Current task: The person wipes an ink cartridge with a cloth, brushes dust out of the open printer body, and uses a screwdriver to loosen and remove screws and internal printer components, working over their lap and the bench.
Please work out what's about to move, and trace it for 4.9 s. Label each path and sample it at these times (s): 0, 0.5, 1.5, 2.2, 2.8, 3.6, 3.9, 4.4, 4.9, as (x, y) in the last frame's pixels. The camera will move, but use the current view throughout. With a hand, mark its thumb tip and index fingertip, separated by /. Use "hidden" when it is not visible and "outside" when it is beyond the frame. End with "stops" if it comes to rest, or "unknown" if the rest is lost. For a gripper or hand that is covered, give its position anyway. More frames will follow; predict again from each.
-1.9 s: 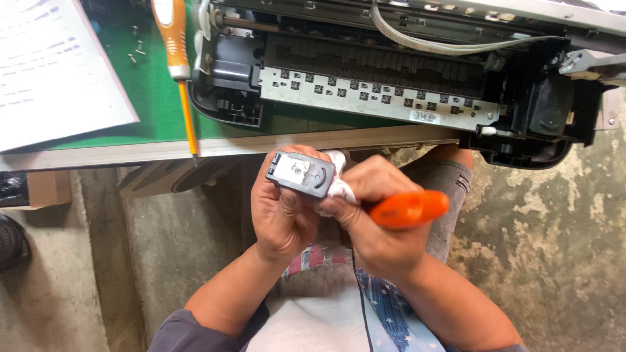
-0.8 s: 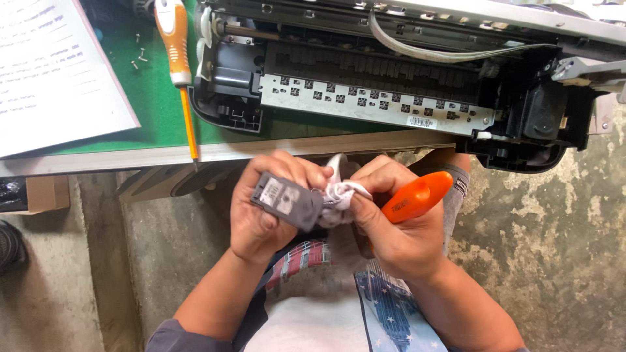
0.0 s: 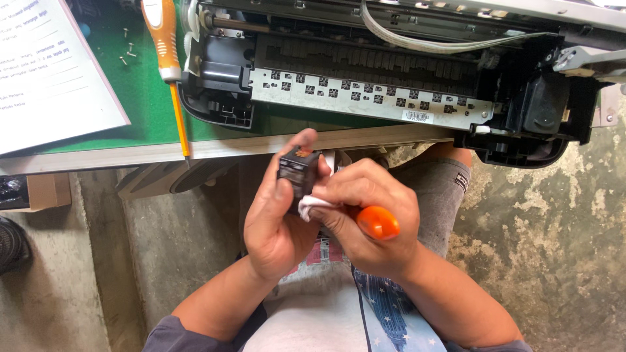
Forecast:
black ink cartridge: (297, 172) (305, 190) (307, 177) (307, 179) (317, 176) (314, 185) (315, 193) (314, 189) (311, 190)
pale pink cloth: (316, 201) (335, 180) (327, 182) (329, 188) (341, 175) (334, 197) (339, 192) (342, 190) (338, 197)
orange-handled paintbrush: (375, 222) (389, 215) (368, 197) (373, 205) (378, 187) (381, 216) (386, 206) (389, 197) (393, 198)
left hand: (276, 182)/(305, 138) (287, 213)/(309, 160) (286, 176)/(318, 141) (302, 205)/(312, 151) (319, 207)/(313, 132) (310, 211)/(317, 152) (313, 221)/(322, 163) (310, 212)/(307, 162) (310, 195)/(291, 171)
right hand: (313, 213)/(322, 198) (334, 187)/(348, 190) (325, 178)/(342, 184) (327, 188)/(341, 188) (341, 173)/(348, 170) (331, 203)/(344, 205) (345, 198)/(354, 203) (353, 190)/(358, 188) (346, 195)/(360, 200)

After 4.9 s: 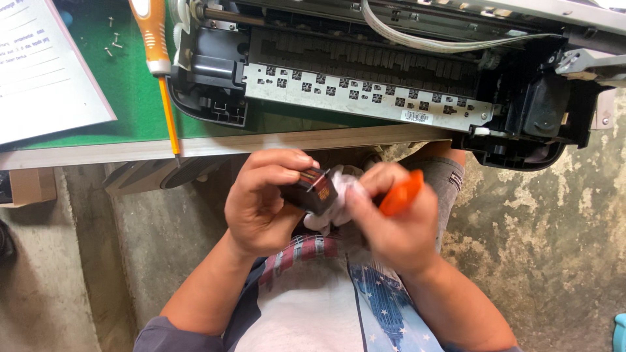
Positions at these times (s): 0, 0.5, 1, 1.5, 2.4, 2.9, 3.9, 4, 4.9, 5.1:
black ink cartridge: (312, 192) (324, 182) (321, 183) (325, 179) (329, 185) (323, 183) (329, 180) (330, 178) (349, 230) (347, 228)
pale pink cloth: (338, 198) (344, 189) (340, 179) (346, 195) (353, 191) (362, 189) (348, 184) (344, 198) (362, 205) (358, 205)
orange-handled paintbrush: (395, 200) (393, 226) (375, 228) (410, 210) (404, 211) (419, 214) (369, 246) (360, 260) (420, 213) (414, 212)
left hand: (310, 197)/(292, 173) (330, 192)/(315, 179) (330, 187)/(314, 186) (320, 185)/(324, 192) (325, 193)/(326, 200) (317, 191)/(317, 199) (329, 196)/(324, 202) (327, 193)/(322, 202) (336, 237)/(341, 230) (334, 232)/(340, 227)
right hand: (347, 197)/(361, 203) (342, 194)/(354, 191) (336, 189)/(346, 192) (359, 193)/(364, 194) (366, 170)/(379, 188) (375, 187)/(378, 194) (350, 198)/(354, 184) (343, 217)/(344, 202) (372, 226)/(379, 227) (367, 225)/(377, 226)

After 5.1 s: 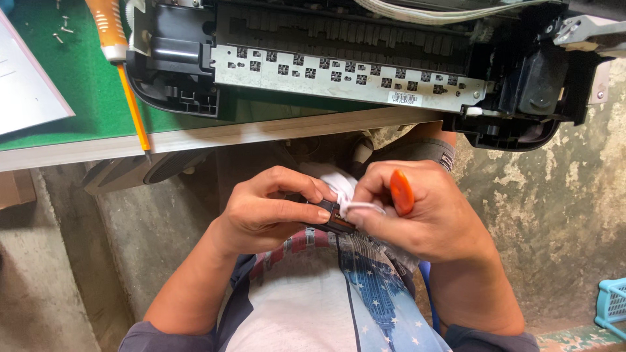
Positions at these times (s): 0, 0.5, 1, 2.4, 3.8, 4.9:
black ink cartridge: (333, 218) (334, 221) (332, 224) (323, 236) (313, 256) hidden
pale pink cloth: (343, 193) (343, 180) (338, 181) (338, 193) (352, 194) hidden
orange-handled paintbrush: (402, 198) (409, 195) (403, 210) (407, 264) (441, 223) outside
left hand: (319, 222)/(325, 217) (318, 228)/(323, 219) (316, 232)/(324, 220) (308, 235)/(320, 227) (294, 260)/(310, 240) unknown
right hand: (354, 214)/(364, 214) (359, 207)/(356, 210) (358, 222)/(356, 217) (375, 247)/(354, 229) (392, 222)/(391, 214) outside

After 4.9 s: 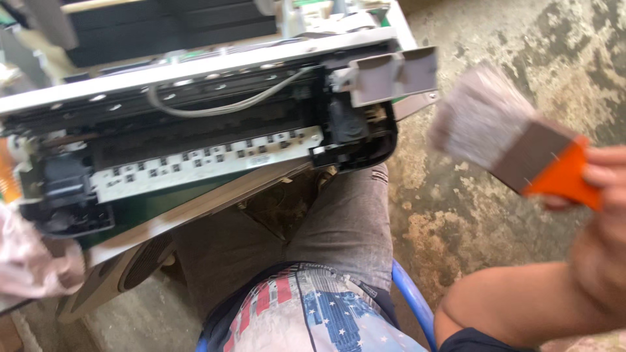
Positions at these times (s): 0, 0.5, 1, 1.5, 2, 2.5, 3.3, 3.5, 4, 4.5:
black ink cartridge: hidden hidden (100, 243) (305, 227) (345, 179) (367, 181) (414, 127) (403, 125) (397, 126) (397, 129)
orange-handled paintbrush: (553, 166) (577, 131) (475, 128) (555, 152) (521, 212) (427, 246) (434, 187) (419, 175) (411, 170) (416, 161)
right hand: (609, 198)/(581, 191) (595, 145)/(560, 154) (541, 108)/(527, 121) (568, 165)/(553, 169) (480, 194)/(470, 188) (368, 218)/(396, 195) (390, 142)/(422, 131) (377, 137)/(410, 127) (372, 140)/(402, 125) (375, 137)/(401, 126)

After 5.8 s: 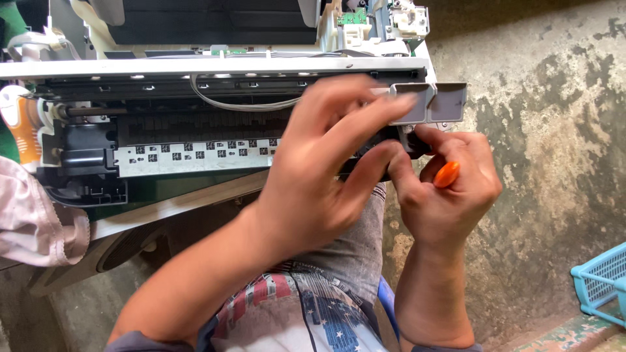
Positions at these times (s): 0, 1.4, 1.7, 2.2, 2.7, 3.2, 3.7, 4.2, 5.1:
black ink cartridge: (419, 143) (402, 138) hidden hidden hidden hidden hidden hidden hidden
orange-handled paintbrush: (446, 175) (479, 150) (444, 203) (413, 189) (415, 184) (403, 192) (389, 197) (391, 195) (397, 196)
grey cartridge cover marked C: (411, 103) (411, 103) (411, 103) (411, 103) (398, 112) (372, 102) (378, 115) stops
grey cartridge cover marked B: (447, 102) (439, 101) (408, 110) stops
left hand: (385, 153)/(396, 113) (363, 111)/(388, 83) (362, 135)/(386, 103) (373, 134)/(391, 98) (370, 133)/(387, 96) (341, 145)/(372, 109) (344, 169)/(351, 153) (346, 183)/(352, 171) (360, 179)/(351, 133)
right hand: (398, 145)/(419, 135) (450, 135)/(469, 85) (408, 173)/(420, 143) (381, 163)/(422, 145) (383, 162)/(433, 138) (358, 182)/(391, 121) (359, 179)/(390, 147) (370, 172)/(388, 145) (365, 174)/(388, 149)

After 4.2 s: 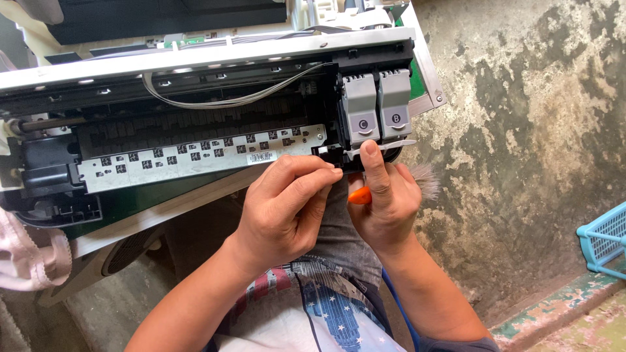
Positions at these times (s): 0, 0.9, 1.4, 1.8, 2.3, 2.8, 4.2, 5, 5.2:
orange-handled paintbrush: (379, 192) (386, 192) (384, 192) (383, 204) (388, 201) (400, 177) (172, 239) (174, 310) (283, 210)
open printer body: (198, 98) (198, 98) (198, 98) (198, 98) (197, 109) (195, 106) (13, 161) stops
left hand: (331, 183)/(335, 172) (346, 178)/(332, 131) (346, 165)/(339, 146) (346, 175)/(333, 159) (186, 225)/(161, 221) (23, 252)/outside (30, 308)/(10, 276) outside outside
right hand: (358, 167)/(373, 141) (354, 170)/(373, 144) (356, 169)/(368, 144) (352, 178)/(400, 154) (353, 185)/(371, 186) (370, 154)/(388, 154) (196, 296)/(173, 275) (226, 340)/(217, 327) (282, 214)/(271, 211)

